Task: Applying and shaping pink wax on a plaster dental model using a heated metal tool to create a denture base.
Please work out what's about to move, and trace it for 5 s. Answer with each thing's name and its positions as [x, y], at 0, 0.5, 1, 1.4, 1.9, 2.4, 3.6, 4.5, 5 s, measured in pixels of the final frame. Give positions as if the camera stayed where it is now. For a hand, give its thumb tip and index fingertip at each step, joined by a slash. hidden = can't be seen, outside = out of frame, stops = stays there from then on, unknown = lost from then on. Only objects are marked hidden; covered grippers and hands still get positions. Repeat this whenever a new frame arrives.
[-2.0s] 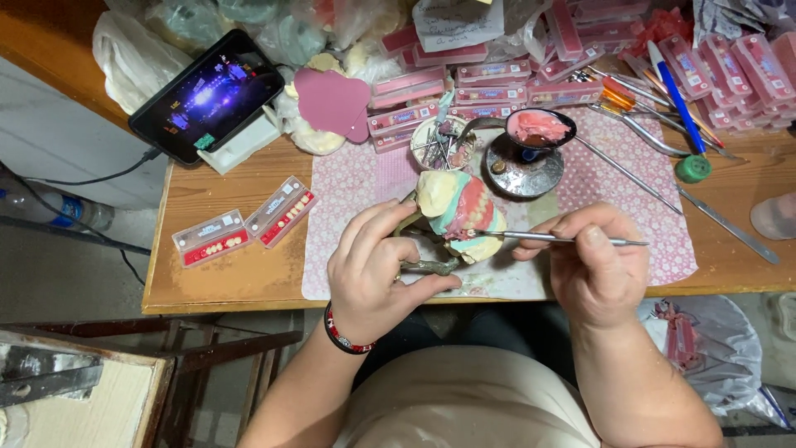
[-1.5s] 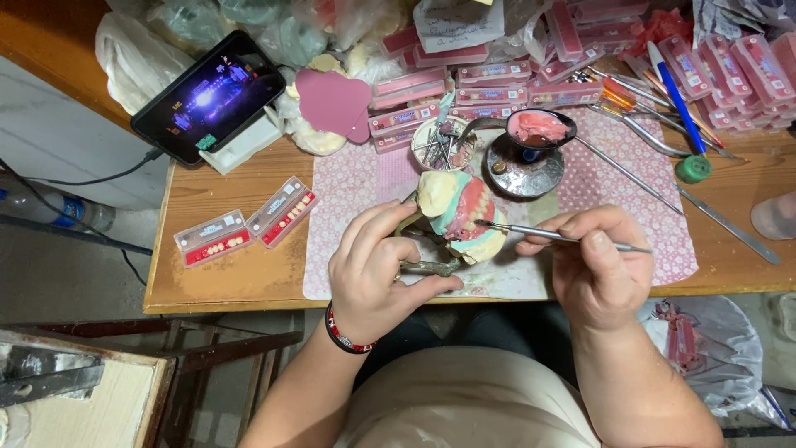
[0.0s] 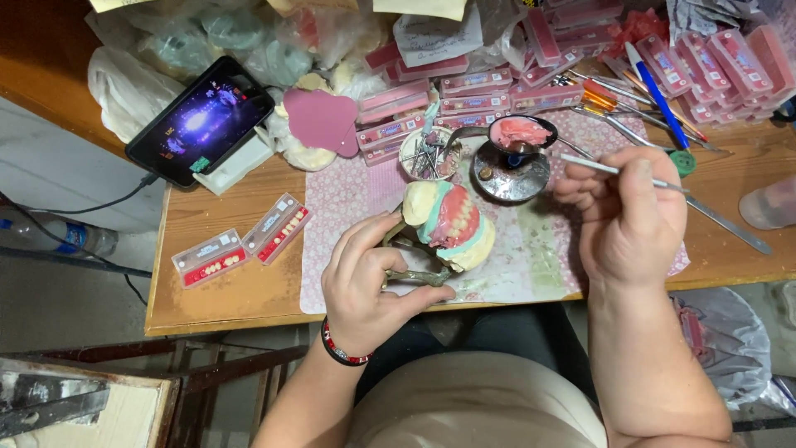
double-ended metal wax tool: [624, 173] [554, 232] [547, 227] [549, 219] [609, 160] [576, 202] [548, 231] [544, 251] [547, 251]
right hand: [634, 159]/[610, 164] [581, 229]/[560, 227] [572, 215]/[551, 220] [576, 207]/[555, 214] [634, 148]/[607, 152] [608, 191]/[582, 198] [579, 224]/[555, 227] [562, 253]/[542, 245] [566, 251]/[547, 245]

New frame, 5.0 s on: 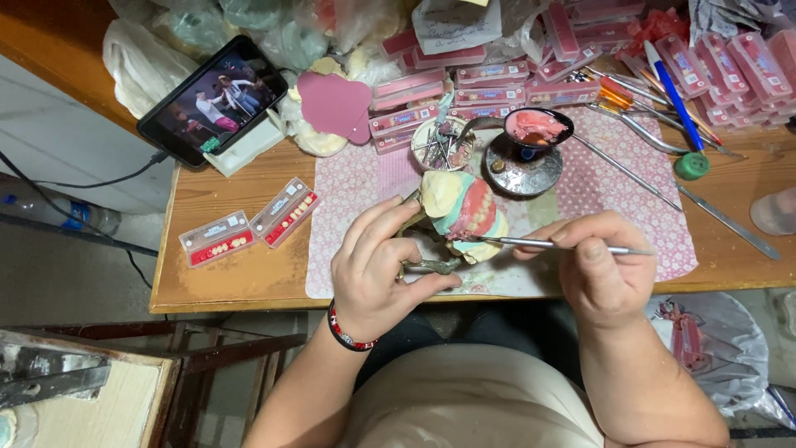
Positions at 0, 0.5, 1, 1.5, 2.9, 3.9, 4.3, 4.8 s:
double-ended metal wax tool: [562, 245] [563, 213] [563, 215] [564, 216] [574, 216] [562, 230] [554, 246] [594, 207]
left hand: [461, 282]/[410, 254] [461, 297]/[408, 264] stops
right hand: [583, 245]/[563, 239] [594, 202]/[572, 207] [596, 201]/[574, 207] [598, 201]/[574, 208] [609, 209]/[583, 212] [597, 217]/[573, 221] [584, 241]/[557, 242] [628, 200]/[607, 200]

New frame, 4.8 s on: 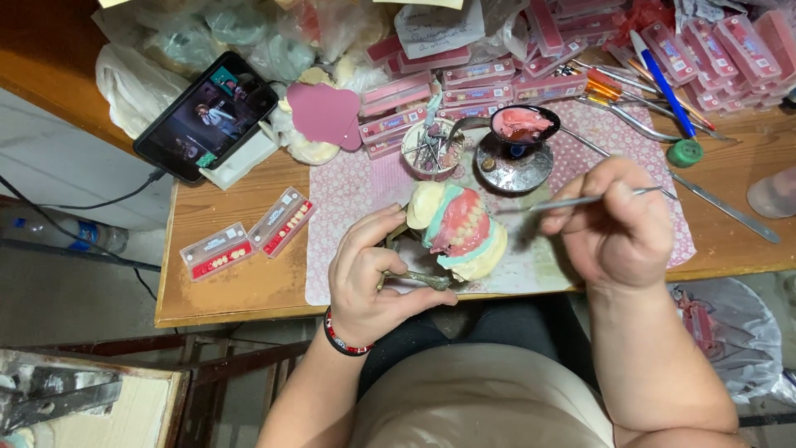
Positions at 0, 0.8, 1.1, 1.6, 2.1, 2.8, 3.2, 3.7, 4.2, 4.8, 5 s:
plaster denture model on metal articulator: [449, 231] [425, 218] [419, 215] [409, 216] [408, 214] [410, 215] [412, 214] [412, 214] [411, 213] [414, 221] [422, 246]
double-ended metal wax tool: [578, 200] [627, 166] [597, 181] [592, 187] stops
left hand: [453, 302]/[398, 269] [439, 275]/[381, 258] [437, 268]/[378, 254] [419, 264]/[373, 251] [417, 266]/[370, 252] [419, 265]/[372, 251] [420, 266]/[376, 252] [419, 266]/[374, 251] [417, 265]/[374, 250] [417, 271]/[372, 256] [413, 299]/[364, 268]
right hand: [612, 192]/[592, 193] [642, 195]/[628, 165] [609, 193]/[600, 176] [502, 235]/[492, 231] [499, 239]/[485, 235] [604, 151]/[607, 189] [526, 99]/[556, 100] [537, 108]/[547, 102] [541, 96]/[546, 100] [593, 81]/[610, 21] [543, 249]/[547, 142]

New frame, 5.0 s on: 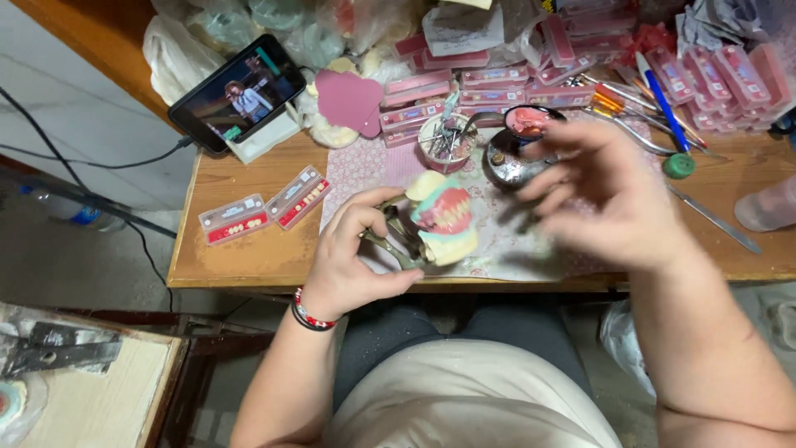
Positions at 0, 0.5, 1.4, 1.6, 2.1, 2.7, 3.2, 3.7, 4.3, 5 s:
plaster denture model on metal articulator: [433, 221] [457, 252] [429, 240] [428, 237] [439, 244] [432, 295] [413, 198] [417, 227] [396, 238] [403, 225]
left hand: [420, 271]/[379, 235] [422, 280]/[412, 205] [414, 311]/[369, 193] [386, 304]/[343, 182] [380, 331]/[366, 192] [409, 294]/[448, 262] [394, 195]/[405, 176] [390, 239]/[386, 193] [375, 210]/[395, 191] [394, 233]/[375, 200]
right hand: [543, 231]/[554, 134] [464, 308]/[472, 202] [475, 271]/[474, 202] [485, 278]/[483, 202] [508, 301]/[504, 217] [509, 300]/[453, 242] [478, 275]/[500, 165] [465, 287]/[470, 197] [576, 202]/[599, 192] [603, 200]/[617, 203]

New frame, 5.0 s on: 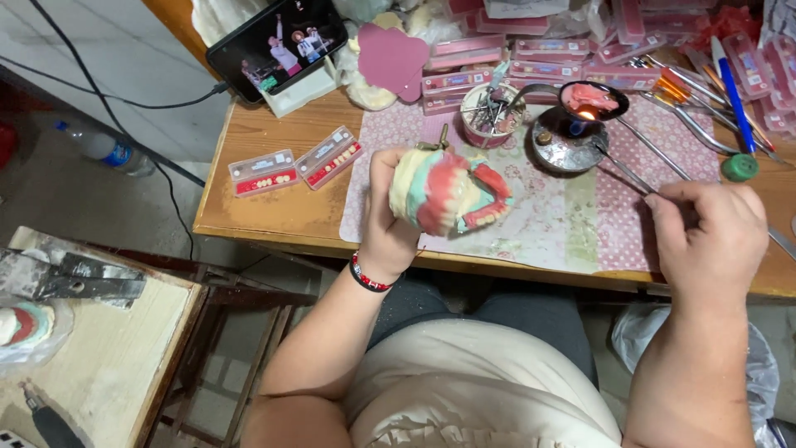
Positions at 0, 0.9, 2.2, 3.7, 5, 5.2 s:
plaster denture model on metal articulator: [442, 190] [469, 198] [491, 200] [475, 184] [477, 190] [476, 192]
left hand: [432, 198]/[415, 161] [448, 167]/[454, 143] [460, 160]/[484, 138] [455, 172]/[454, 124] [464, 169]/[459, 126] [467, 170]/[460, 127]
right hand: [654, 191]/[669, 196] [526, 209]/[489, 196] [511, 254]/[498, 196] [468, 197]/[475, 188] [475, 175]/[470, 178] [470, 174]/[470, 187]

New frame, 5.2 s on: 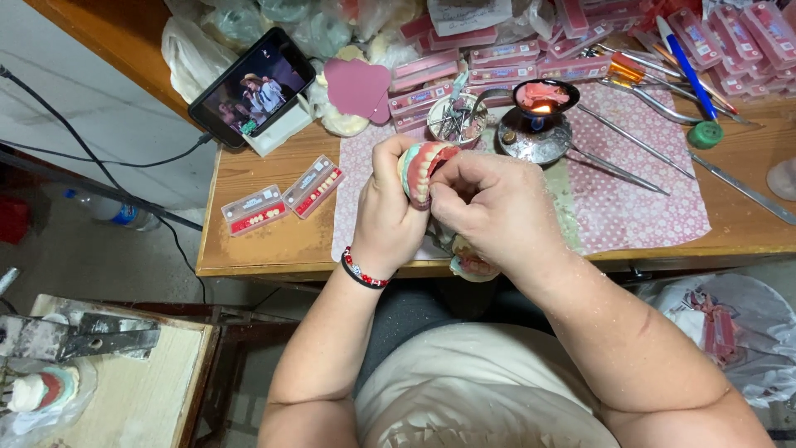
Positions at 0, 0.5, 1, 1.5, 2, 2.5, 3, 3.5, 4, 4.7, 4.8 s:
plaster denture model on metal articulator: [442, 199] [439, 195] [438, 187] [435, 189] [432, 187] [433, 186] [429, 182] [411, 194] [422, 223] [428, 220] [430, 219]
round metal spirit lamp: [534, 138] [534, 138] [534, 138] [534, 138] [535, 138] [541, 157] [535, 165] stops
left hand: [430, 181]/[417, 143] [416, 170]/[400, 130] [422, 157]/[405, 125] [421, 164]/[404, 123] [412, 161]/[398, 116] [412, 162]/[400, 116] [425, 164]/[412, 118] [403, 161]/[377, 114] [409, 195]/[418, 165] [416, 184]/[432, 152] [419, 183]/[437, 154]
right hand: [430, 184]/[433, 196] [525, 188]/[505, 162] outside/[706, 11] outside [532, 182]/[571, 105] [529, 202]/[562, 132] [609, 152]/[630, 183] [453, 283]/[471, 183] [432, 290]/[438, 167] [426, 281]/[450, 179] [420, 278]/[449, 176]

